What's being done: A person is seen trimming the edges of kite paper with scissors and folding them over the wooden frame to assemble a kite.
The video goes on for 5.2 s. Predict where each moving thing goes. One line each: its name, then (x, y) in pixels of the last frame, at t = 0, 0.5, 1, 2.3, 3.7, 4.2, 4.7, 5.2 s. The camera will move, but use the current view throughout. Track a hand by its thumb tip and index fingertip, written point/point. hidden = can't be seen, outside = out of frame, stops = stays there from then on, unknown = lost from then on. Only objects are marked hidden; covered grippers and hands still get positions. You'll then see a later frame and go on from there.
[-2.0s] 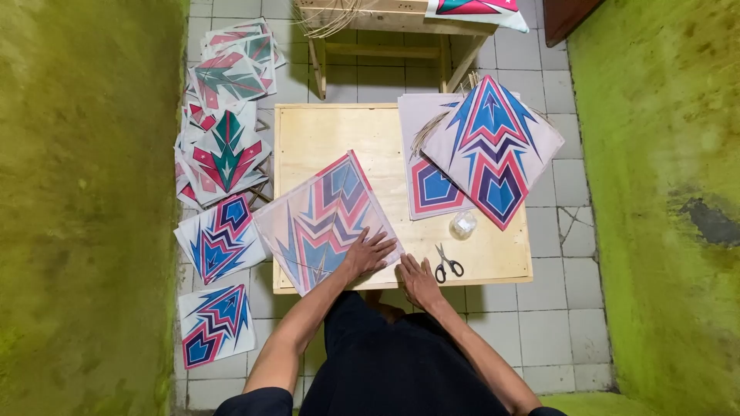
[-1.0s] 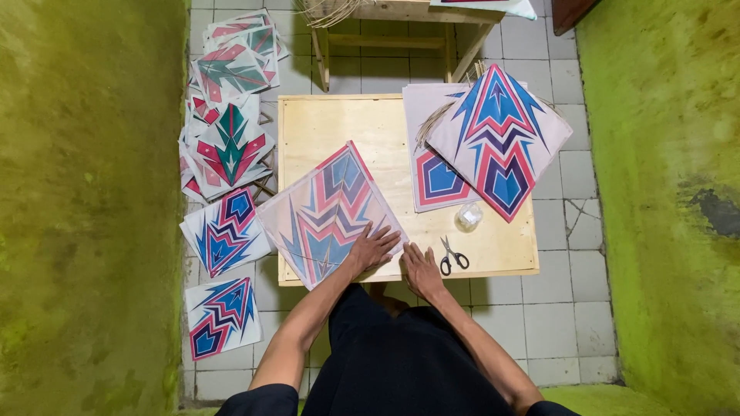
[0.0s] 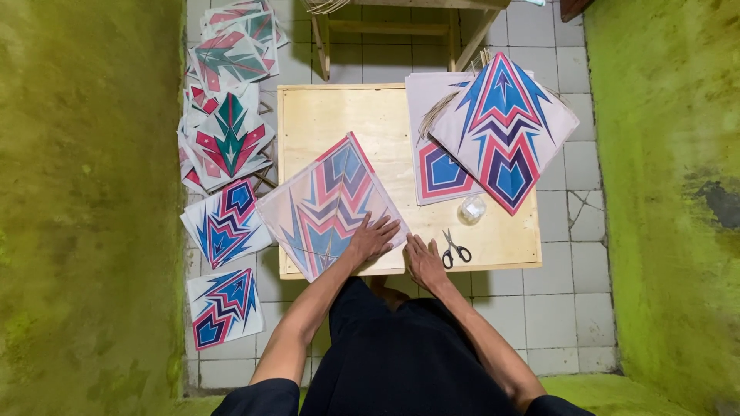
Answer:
translucent kite with blue and pink pattern: (333, 208) (332, 208) (332, 210) (335, 210) (336, 208) (335, 200) (336, 194) (326, 173)
left hand: (392, 245)/(401, 226) (392, 241)/(400, 224) (366, 214)/(371, 204) (325, 168)/(317, 147) (338, 146)/(335, 145) (344, 144)/(340, 144) (349, 135)/(343, 135) (317, 104)/(312, 102)
right hand: (409, 267)/(406, 243) (409, 265)/(405, 246) (415, 241)/(414, 227) (430, 251)/(429, 226) (463, 253)/(460, 266) (466, 256)/(465, 269) (469, 258)/(467, 271) (463, 264)/(463, 273)

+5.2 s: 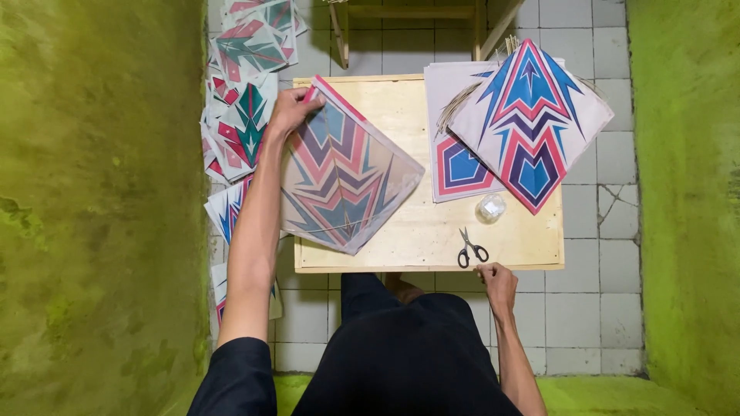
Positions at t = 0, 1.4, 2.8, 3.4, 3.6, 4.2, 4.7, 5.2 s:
translucent kite with blue and pink pattern: (340, 172) (378, 217) (378, 218) (378, 225) (378, 225) (395, 228) (407, 237) (405, 232)
black-handled scissors: (469, 246) (469, 246) (469, 246) (465, 249) (466, 251) (421, 236) (384, 205) (380, 201)
left hand: (331, 102)/(326, 100) (333, 152)/(331, 150) (341, 161)/(338, 168) (341, 168)/(335, 180) (341, 167)/(337, 178) (361, 175)/(356, 186) (369, 179)/(367, 183) (371, 180)/(370, 183)
right hand: (479, 265)/(479, 275) (481, 264)/(479, 278) (472, 264)/(483, 250) (466, 265)/(472, 247) (469, 264)/(471, 249) (415, 244)/(413, 228) (377, 218)/(383, 205) (373, 218)/(379, 200)

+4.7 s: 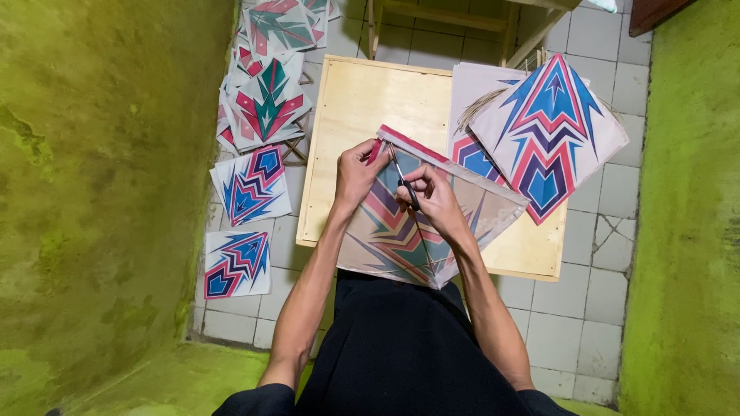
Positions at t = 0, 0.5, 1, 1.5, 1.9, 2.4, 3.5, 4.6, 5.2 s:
left hand: (395, 152)/(391, 155) (396, 154)/(394, 156) (394, 156)/(399, 148) (397, 156)/(398, 151) (397, 156)/(399, 153) (399, 155)/(402, 148) (402, 156)/(406, 151) (414, 157)/(412, 159) (410, 159)/(409, 161)

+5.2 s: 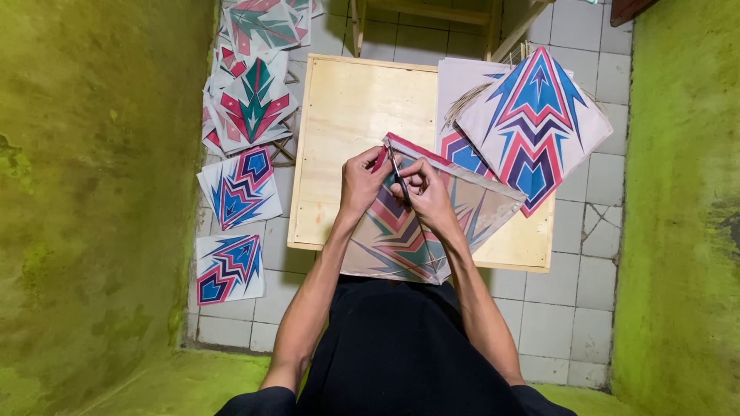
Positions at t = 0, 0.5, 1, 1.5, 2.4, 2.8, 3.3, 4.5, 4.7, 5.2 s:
translucent kite with blue and pink pattern: (424, 215) (424, 215) (425, 213) (428, 211) (431, 210) (430, 210) (426, 212) (356, 193) (344, 190) (341, 166)
black-handled scissors: (400, 179) (400, 177) (402, 179) (402, 179) (406, 179) (405, 177) (404, 180) (442, 199) (446, 218) (453, 229)
left hand: (398, 158)/(397, 160) (399, 159)/(400, 157) (400, 157)/(401, 157) (403, 157)/(400, 163) (407, 158)/(403, 163) (408, 157)/(403, 164) (402, 156)/(401, 155) (307, 145)/(300, 134) (287, 149)/(275, 138) (271, 172)/(259, 170)
right hand: (389, 188)/(401, 173) (390, 187)/(401, 172) (392, 186)/(402, 174) (393, 187)/(403, 172) (395, 186)/(406, 172) (395, 185)/(406, 172) (394, 183)/(402, 174) (435, 200)/(444, 181) (439, 211)/(445, 205) (457, 217)/(452, 218)

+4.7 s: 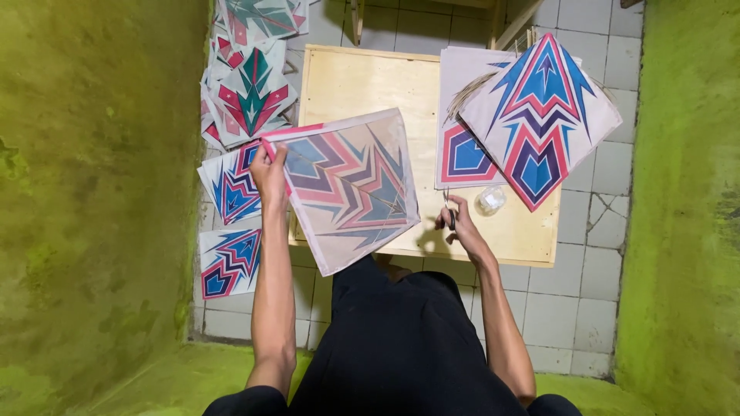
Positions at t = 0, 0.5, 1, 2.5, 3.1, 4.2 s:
translucent kite with blue and pink pattern: (345, 185) (341, 160) (353, 154) (344, 151) (360, 142) (364, 143)
black-handled scissors: (449, 214) (455, 225) stops
left hand: (284, 146)/(272, 134) (269, 168)/(257, 166) (313, 206)/(307, 208) (318, 230)/(319, 223) (355, 231)/(355, 221) (364, 236)/(364, 237)
right hand: (441, 207)/(448, 200) (459, 214)/(454, 214) (453, 225)/(455, 216) (464, 224)/(463, 214) (461, 230)/(459, 221) (462, 228)/(457, 216)

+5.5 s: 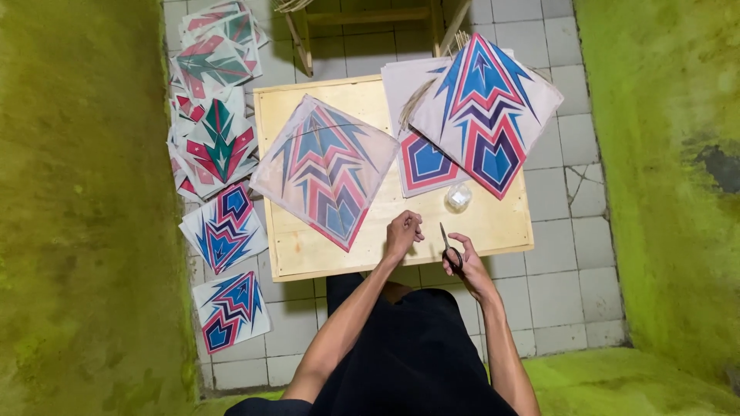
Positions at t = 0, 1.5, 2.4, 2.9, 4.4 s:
black-handled scissors: (449, 250) (444, 246) (436, 243) stops
left hand: (416, 220)/(421, 222) (408, 204)/(409, 206) (408, 233)/(410, 245) (414, 235)/(415, 246) (424, 230)/(419, 250)
right hand: (446, 249)/(449, 235) (443, 246)/(445, 233) (434, 244)/(435, 231) stops

